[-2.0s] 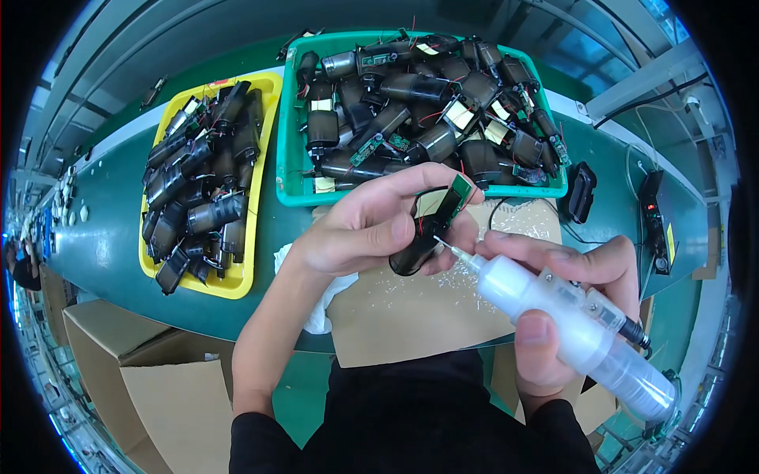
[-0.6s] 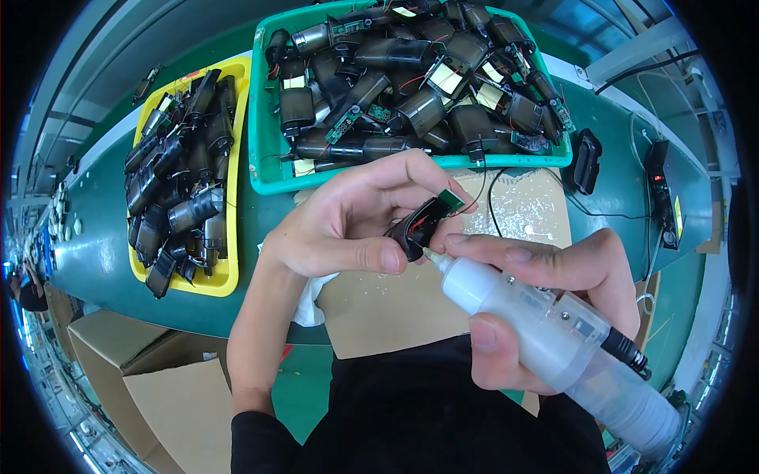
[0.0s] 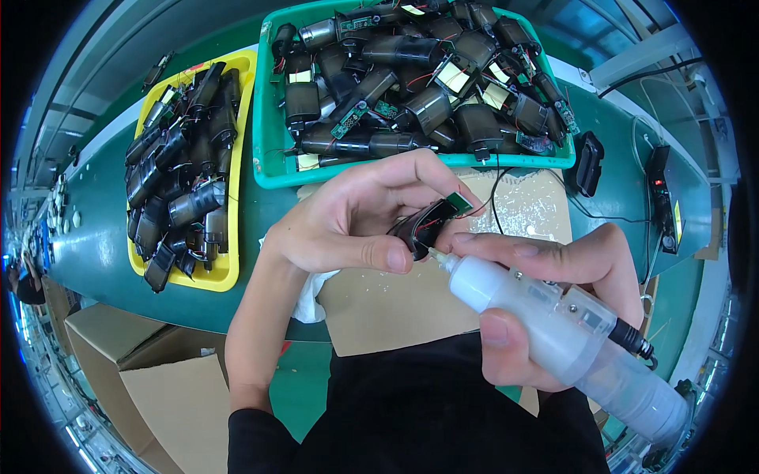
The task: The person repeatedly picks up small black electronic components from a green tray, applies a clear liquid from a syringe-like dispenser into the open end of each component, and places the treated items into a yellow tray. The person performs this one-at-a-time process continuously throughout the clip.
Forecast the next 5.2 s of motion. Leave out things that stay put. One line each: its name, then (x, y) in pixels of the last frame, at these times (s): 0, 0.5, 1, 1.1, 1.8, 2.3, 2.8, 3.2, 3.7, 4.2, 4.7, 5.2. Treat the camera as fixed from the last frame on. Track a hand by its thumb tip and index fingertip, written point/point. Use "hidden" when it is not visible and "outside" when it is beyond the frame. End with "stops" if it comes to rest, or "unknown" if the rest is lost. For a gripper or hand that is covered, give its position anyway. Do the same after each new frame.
syringe glue dispenser: (562, 344) (565, 350) (564, 353) (565, 353) (586, 348) (540, 268) (538, 272) (539, 267) (541, 266) (556, 279) (612, 332) (568, 355)
black component with circuit board: (425, 228) (423, 232) (421, 237) (420, 237) (427, 217) (174, 200) (191, 213) stops
black component with circuit board: (333, 28) (333, 28) (333, 28) (333, 28) (333, 28) (333, 28) (333, 28) (333, 28) (276, 64) (376, 133) (388, 164) (420, 231)
left hand: (419, 279)/(458, 196) (410, 293)/(461, 200) (406, 302)/(465, 210) (405, 305)/(464, 212) (428, 272)/(477, 186) (194, 212)/(172, 176) (203, 230)/(170, 192) (298, 130)/(297, 95) (280, 62)/(275, 29) (318, 86)/(386, 78) (348, 121)/(428, 101) (390, 291)/(456, 190)
right hand: (478, 322)/(539, 258) (482, 322)/(537, 269) (480, 334)/(542, 274) (481, 336)/(543, 274) (559, 331)/(585, 259) (481, 240)/(498, 226) (481, 243)/(498, 231) (483, 243)/(500, 232) (483, 244)/(499, 230) (496, 248)/(514, 233) (578, 310)/(601, 252) (480, 347)/(551, 271)

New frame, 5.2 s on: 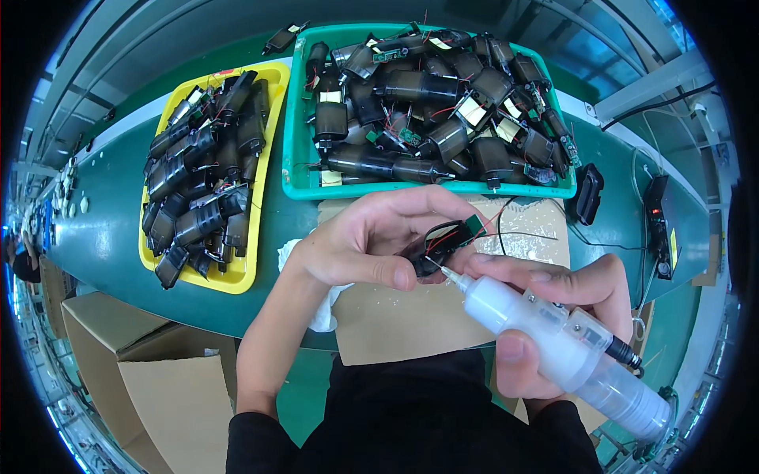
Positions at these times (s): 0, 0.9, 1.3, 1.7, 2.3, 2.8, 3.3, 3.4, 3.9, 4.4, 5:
syringe glue dispenser: (562, 350) (553, 361) (548, 364) (553, 370) (550, 364) (549, 363) (552, 362) (553, 362) (567, 376) (563, 274) (586, 254)
black component with circuit board: (436, 248) (433, 256) (430, 259) (430, 262) (428, 262) (427, 264) (426, 267) (426, 267) (438, 251) (194, 189) hidden
left hand: (415, 295)/(467, 213) (421, 321)/(468, 228) (420, 322)/(465, 234) (417, 327)/(465, 239) (416, 325)/(459, 240) (416, 326)/(462, 243) (414, 330)/(466, 247) (414, 329)/(465, 247) (428, 310)/(484, 227) (209, 219)/(179, 162) (141, 228)/(140, 216)
right hand: (489, 343)/(547, 281) (473, 343)/(532, 290) (471, 347)/(527, 291) (477, 351)/(532, 299) (474, 352)/(530, 296) (473, 355)/(537, 300) (482, 361)/(528, 295) (481, 362)/(533, 293) (562, 384)/(593, 295) (530, 252)/(531, 251) (585, 237)/(559, 241)

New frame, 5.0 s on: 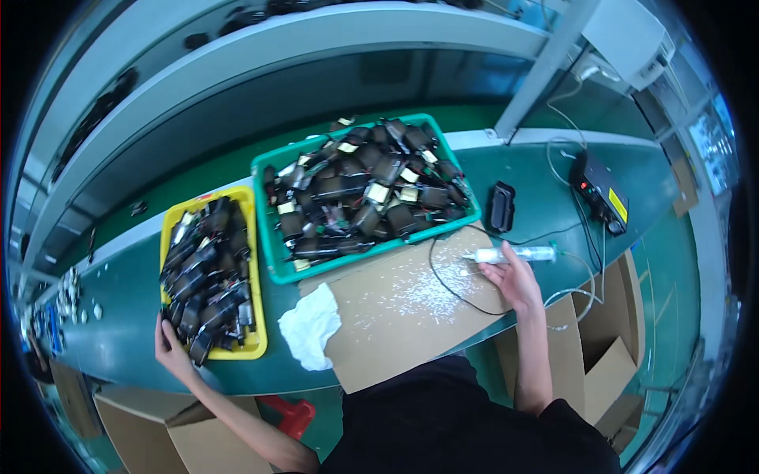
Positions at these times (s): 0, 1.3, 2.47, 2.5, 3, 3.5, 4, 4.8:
yellow plastic tray: (213, 275) (214, 296) (241, 278) (242, 275) (226, 276) (240, 264) (470, 263) (614, 351)
pile of black components: (208, 278) (209, 294) (229, 281) (230, 278) (217, 278) (226, 268) (480, 265) (614, 350)
black component with yellow tape: (344, 122) (368, 119) (297, 217) stops
left hand: (164, 325)/(160, 316) (164, 335)/(160, 327) (162, 330)/(163, 319) (163, 326)/(163, 315) (161, 326)/(158, 313) (129, 323)/(129, 300) (425, 282)/(419, 231) (576, 393)/(590, 360)
right hand: (506, 243)/(490, 254) (382, 125)/(367, 113) (284, 275)/(287, 257) (281, 296)/(288, 282) (258, 329)/(260, 302) (301, 348)/(289, 294) (536, 388)/(555, 340) (606, 389)/(611, 383)

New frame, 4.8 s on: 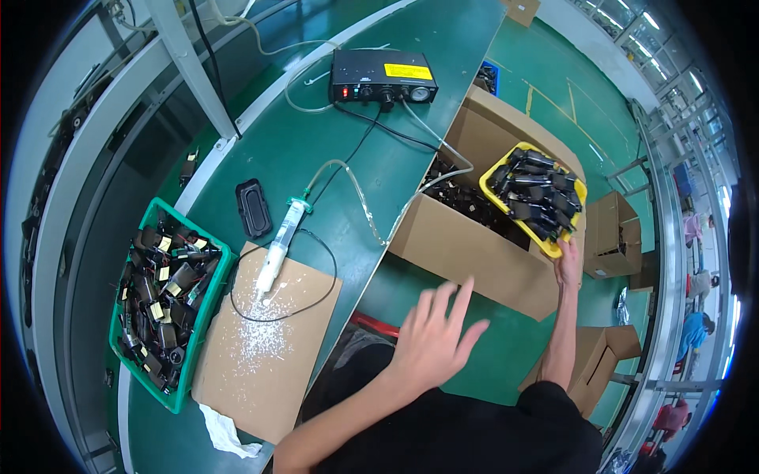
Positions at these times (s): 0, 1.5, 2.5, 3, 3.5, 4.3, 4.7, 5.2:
syringe glue dispenser: (280, 246) (280, 246) (280, 246) (280, 246) (280, 246) (280, 232) (280, 280) (222, 331)
yellow plastic tray: (534, 199) (339, 209) (184, 452) stops
black component with yellow tape: (102, 411) (102, 411) (102, 411) (106, 322) (133, 357) (251, 428) (215, 404) (180, 372)
black component with yellow tape: (189, 167) (189, 167) (152, 181) (117, 245) (120, 268) (131, 316) stops
left hand: (481, 324)/(470, 279) (254, 415)/(229, 352) (154, 455)/(139, 449) (103, 327)/(97, 319) (130, 369)/(109, 351) (244, 444)/(227, 419) (205, 420)/(196, 396) (158, 384)/(162, 345)
right hand: (557, 240)/(558, 228) (546, 247)/(528, 194) (159, 179)/(156, 181) (119, 243)/(119, 249) (133, 283)/(107, 275) (280, 233)/(295, 243) (260, 305)/(251, 257) (221, 350)/(213, 327)

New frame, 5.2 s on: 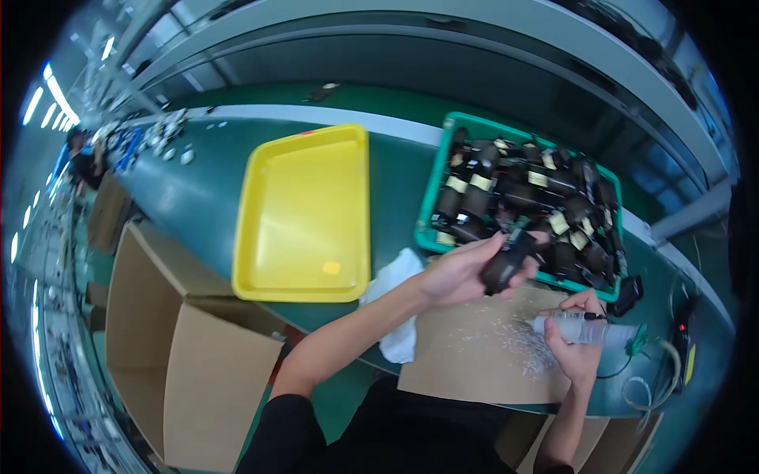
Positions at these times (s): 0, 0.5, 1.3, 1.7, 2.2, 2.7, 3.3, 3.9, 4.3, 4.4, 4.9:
syringe glue dispenser: (584, 331) (599, 352) (579, 363) (576, 360) (573, 363) (573, 364) (574, 365) (574, 365) (575, 364) (575, 364) (588, 368)
black component with yellow tape: (508, 262) (498, 263) (508, 281) (505, 289) (504, 291) (502, 295) (501, 295) (500, 295) (499, 296) (499, 295) (491, 278)
left hand: (505, 239)/(537, 236) (495, 286)/(525, 263) (487, 310)/(525, 286) (487, 324)/(522, 290) (485, 333)/(523, 294) (480, 341)/(523, 299) (480, 345)/(522, 304) (481, 344)/(522, 305) (479, 346)/(522, 307) (479, 345)/(522, 307) (488, 320)/(517, 272)
right hand: (549, 320)/(568, 306) (582, 329)/(611, 312) (531, 347)/(579, 321) (523, 353)/(575, 319) (532, 351)/(580, 326) (530, 355)/(582, 327) (531, 359)/(580, 330) (533, 359)/(582, 330) (537, 359)/(584, 329) (539, 359)/(585, 328) (558, 347)/(589, 328)

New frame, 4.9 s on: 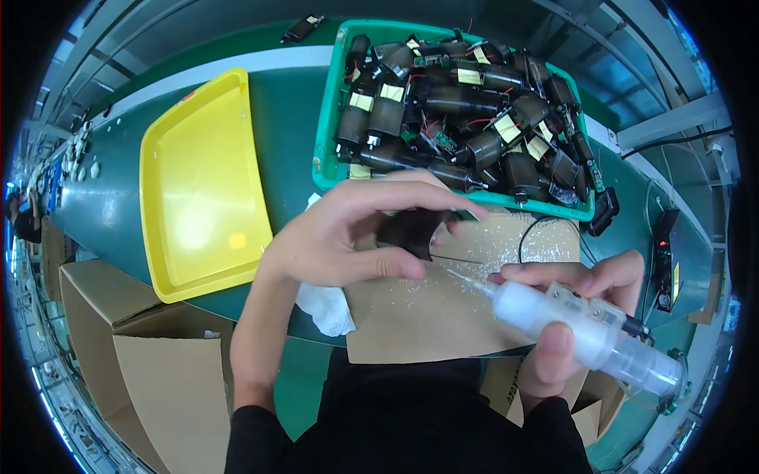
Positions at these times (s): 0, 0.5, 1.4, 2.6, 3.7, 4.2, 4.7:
syringe glue dispenser: (584, 337) (542, 292) (636, 306) (600, 305) (596, 306) stops
black component with yellow tape: (415, 231) (181, 129) stops
black component with yellow tape: (302, 28) (302, 28) (478, 167) (477, 235) (475, 239) stops
left hand: (429, 283)/(462, 205) (278, 62)/(276, 36) (451, 108)/(503, 127) (471, 236)/(502, 211) (477, 239)/(501, 217) (465, 239)/(501, 225) (463, 241)/(500, 226)
right hand: (542, 321)/(577, 276) (485, 279)/(509, 262) (621, 278)/(631, 239) (576, 277)/(595, 243) (573, 282)/(594, 242) stops

